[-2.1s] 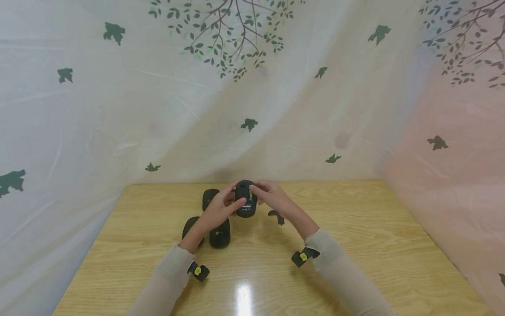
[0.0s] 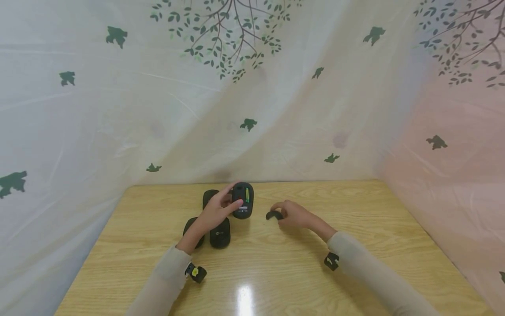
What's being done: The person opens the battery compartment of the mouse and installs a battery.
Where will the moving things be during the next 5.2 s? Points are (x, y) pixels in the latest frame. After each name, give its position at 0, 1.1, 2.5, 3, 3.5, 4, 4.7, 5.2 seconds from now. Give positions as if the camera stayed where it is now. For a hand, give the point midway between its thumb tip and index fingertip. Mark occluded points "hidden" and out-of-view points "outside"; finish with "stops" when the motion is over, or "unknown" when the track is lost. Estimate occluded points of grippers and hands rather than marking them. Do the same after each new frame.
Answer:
black wireless mouse: (243, 200) (244, 201) (247, 200) (246, 199) (246, 197) (246, 197) (241, 194) (235, 188)
black battery cover: (274, 214) (270, 213) (250, 178) (246, 184) (245, 184) hidden hidden hidden
left hand: (243, 191) (244, 192) (245, 191) (245, 189) (244, 188) (245, 189) (240, 192) (232, 188)
right hand: (276, 217) (269, 214) (250, 179) (248, 184) (248, 188) (247, 189) (246, 192) (240, 188)

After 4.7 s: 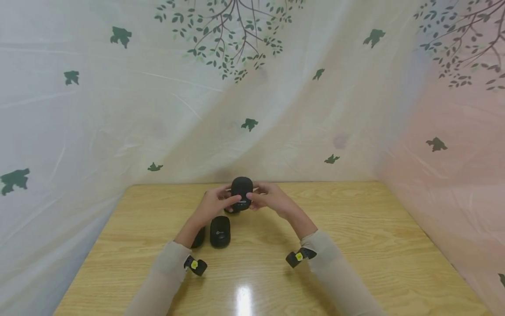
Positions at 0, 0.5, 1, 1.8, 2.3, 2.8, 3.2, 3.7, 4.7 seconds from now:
black wireless mouse: (241, 193) (236, 187) (223, 185) (194, 186) (188, 194) (188, 199) (187, 202) stops
left hand: (241, 192) (233, 187) (222, 185) (195, 187) (190, 196) (189, 201) (188, 205) stops
right hand: (247, 192) (240, 188) (228, 185) (198, 188) (192, 195) (193, 199) stops

